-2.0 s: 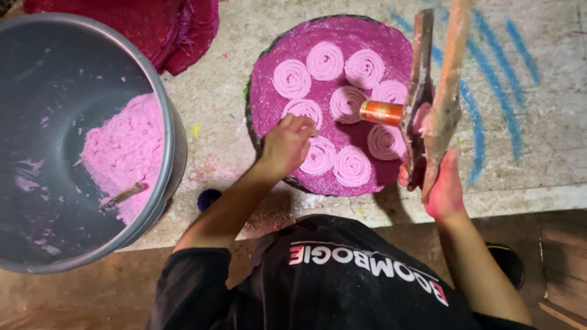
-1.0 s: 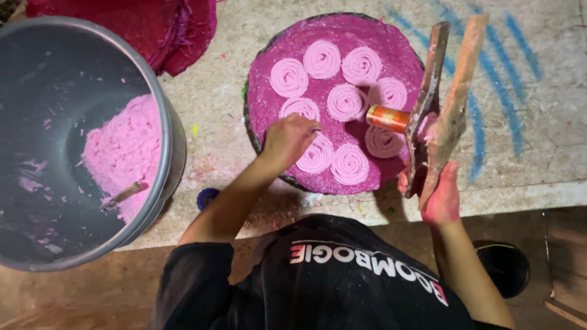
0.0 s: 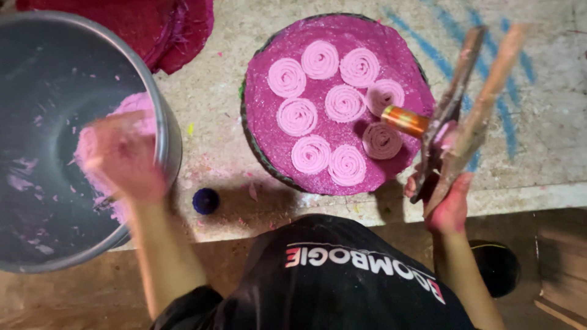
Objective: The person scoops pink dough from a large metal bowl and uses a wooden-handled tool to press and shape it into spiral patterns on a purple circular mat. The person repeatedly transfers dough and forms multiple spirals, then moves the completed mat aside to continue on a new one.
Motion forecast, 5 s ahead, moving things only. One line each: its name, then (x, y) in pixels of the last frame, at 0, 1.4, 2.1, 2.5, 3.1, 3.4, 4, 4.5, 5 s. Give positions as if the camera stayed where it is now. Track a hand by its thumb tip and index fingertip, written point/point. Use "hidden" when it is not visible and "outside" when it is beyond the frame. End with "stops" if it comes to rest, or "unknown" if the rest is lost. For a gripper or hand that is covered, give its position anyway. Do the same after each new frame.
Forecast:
wooden dough press: (449, 131) (474, 141) (496, 192) (496, 192) (496, 192) (496, 192) (496, 192) (479, 156) (523, 144)
purple mat with nine spirals: (338, 104) (339, 105) (329, 117) (332, 118) (336, 127) (390, 103) (512, 17) stops
left hand: (136, 126)/(142, 118) (260, 114)/(257, 93) (251, 120)/(239, 112) (260, 110)/(252, 108) (274, 117)/(262, 117) (335, 61)/(327, 58) outside (243, 150)/(226, 130) (245, 164)/(249, 152)
right hand: (475, 176)/(427, 158) (468, 180)/(465, 180) (432, 138)/(443, 129) (410, 134)/(424, 127) (440, 121)/(447, 118) (540, 77)/(545, 81) outside (456, 193)/(493, 168) (506, 180)/(528, 179)

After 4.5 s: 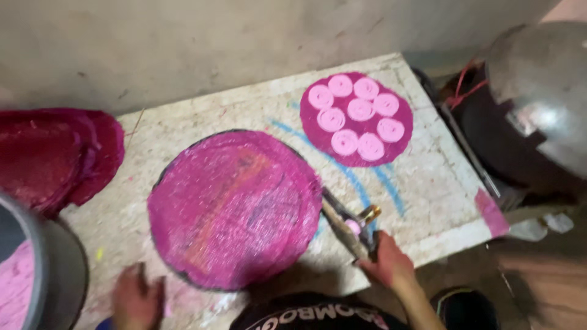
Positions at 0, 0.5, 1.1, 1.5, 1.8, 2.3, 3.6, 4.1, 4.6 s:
wooden dough press: (353, 226) (366, 212) (224, 209) (300, 196) (347, 188) (333, 194) (147, 252) (134, 248) (128, 262)
purple round mesh mat: (235, 209) (235, 209) (235, 209) (233, 217) (222, 215) (237, 197) (161, 232) stops
left hand: (159, 276)/(139, 261) (154, 291)/(158, 278) (237, 256)/(234, 234) (251, 266)/(251, 262) (201, 206)/(206, 209) (157, 207)/(160, 196) (104, 235)/(118, 238) (94, 228)/(112, 231) (85, 241)/(105, 243)
right hand: (358, 262)/(379, 231) (381, 241)/(399, 235) (297, 215)/(286, 215) (369, 231)/(346, 218) (406, 230)/(383, 205) (390, 225)/(366, 211) (204, 235)/(232, 244) (206, 226)/(237, 233) (208, 236)/(233, 249)

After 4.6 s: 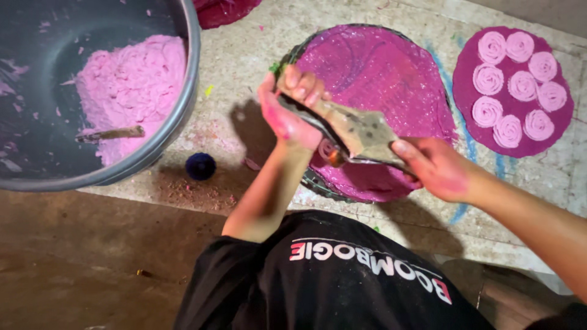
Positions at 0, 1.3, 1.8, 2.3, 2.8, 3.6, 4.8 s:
wooden dough press: (358, 133) (380, 110) (324, 110) (366, 99) (338, 108) (368, 153) (376, 148)
left hand: (270, 72)/(290, 87) (303, 41)/(318, 54) (229, 46)/(249, 61) (264, 13)/(286, 35) (229, 22)/(253, 46) (298, 76)/(313, 91) (321, 76)/(331, 91)
right hand: (395, 142)/(396, 166) (415, 124)/(422, 155) (362, 122)/(369, 142) (405, 113)/(407, 143) (379, 120)/(383, 141) (405, 163)/(407, 197) (412, 163)/(410, 193)

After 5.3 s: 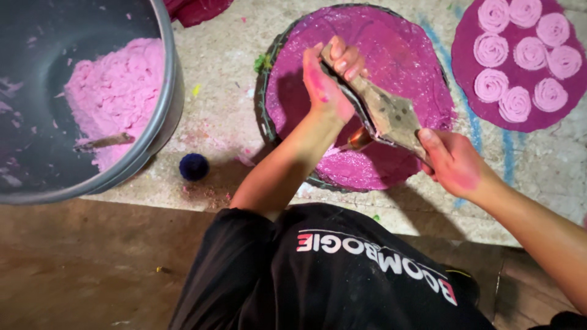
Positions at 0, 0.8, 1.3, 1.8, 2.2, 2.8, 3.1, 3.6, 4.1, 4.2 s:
wooden dough press: (387, 117) (346, 77) (291, 93) (323, 140) (374, 137) (386, 146) (389, 149) (416, 134) (453, 151) (463, 154)
left hand: (322, 43)/(332, 59) outside/(279, 14) (191, 22)/(211, 41) (238, 72)/(253, 89) (305, 64)/(317, 80) (310, 102)/(352, 75) (338, 144)/(352, 132) (345, 148)/(349, 120) (346, 152)/(362, 114) (356, 147)/(377, 124)
right hand: (423, 131)/(426, 165) (380, 88)/(385, 111) (329, 100)/(334, 114) (361, 146)/(369, 167) (412, 144)/(418, 175) (430, 162)/(415, 178) (428, 170)/(410, 179) (445, 163)/(426, 177) (480, 187)/(436, 185) (485, 191)/(439, 188)

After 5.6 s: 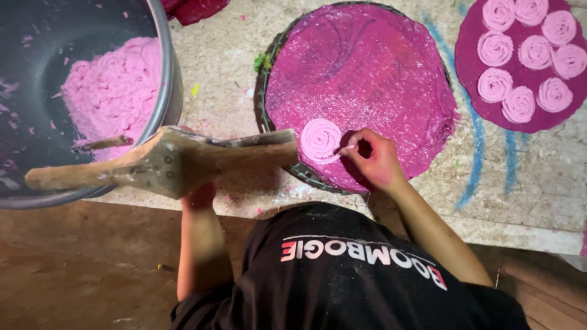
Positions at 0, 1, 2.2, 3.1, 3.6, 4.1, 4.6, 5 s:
wooden dough press: (172, 162) (174, 161) (159, 189) (122, 270) outside (33, 219) outside outside
left hand: (174, 164)/(184, 139) (181, 165)/(184, 144) (168, 189)/(168, 170) (121, 262)/(115, 239) (6, 226)/(8, 191) (22, 220)/(50, 209) outside outside
right hand: (344, 151)/(353, 147) (344, 138)/(351, 134) (380, 128)/(382, 129) (92, 151)/(50, 139) (7, 212)/outside (33, 216)/(66, 193) (29, 65)/outside (55, 109)/(7, 44)

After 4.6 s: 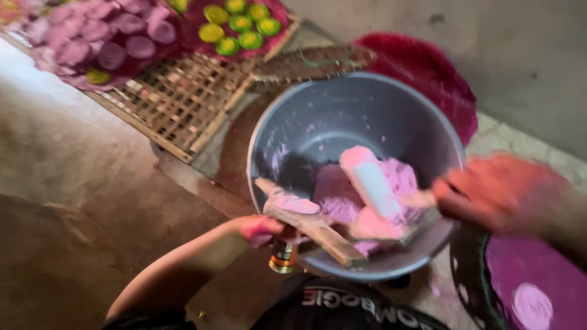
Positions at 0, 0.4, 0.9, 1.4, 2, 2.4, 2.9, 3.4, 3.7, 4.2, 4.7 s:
wooden dough press: (321, 220) (246, 179) (243, 191) (237, 190) (251, 177) (253, 171) (330, 216) (323, 199) (326, 198) (312, 187) (291, 163)
wooden spatula stick: (334, 231) (334, 231) (334, 231) (311, 227) (340, 184) (369, 239) (414, 219) (374, 219) (352, 219) (349, 199) (341, 189)
left hand: (291, 233)/(315, 222) (257, 203)/(247, 177) (256, 211)/(235, 192) (265, 200)/(249, 189) (269, 198)/(249, 175) (270, 198)/(251, 172) (337, 231)/(325, 181) (336, 211)/(330, 180) (344, 211)/(336, 169) (328, 205)/(308, 153) (297, 164)/(270, 133)
right hand: (449, 208)/(432, 192) (321, 199)/(323, 153) (311, 134)/(305, 141) (336, 234)/(323, 206) (359, 196)/(345, 190) (386, 244)/(370, 240) (441, 226)/(419, 217) (439, 246)/(415, 224) (382, 230)/(369, 210) (395, 222)/(376, 198) (362, 217)/(347, 186)

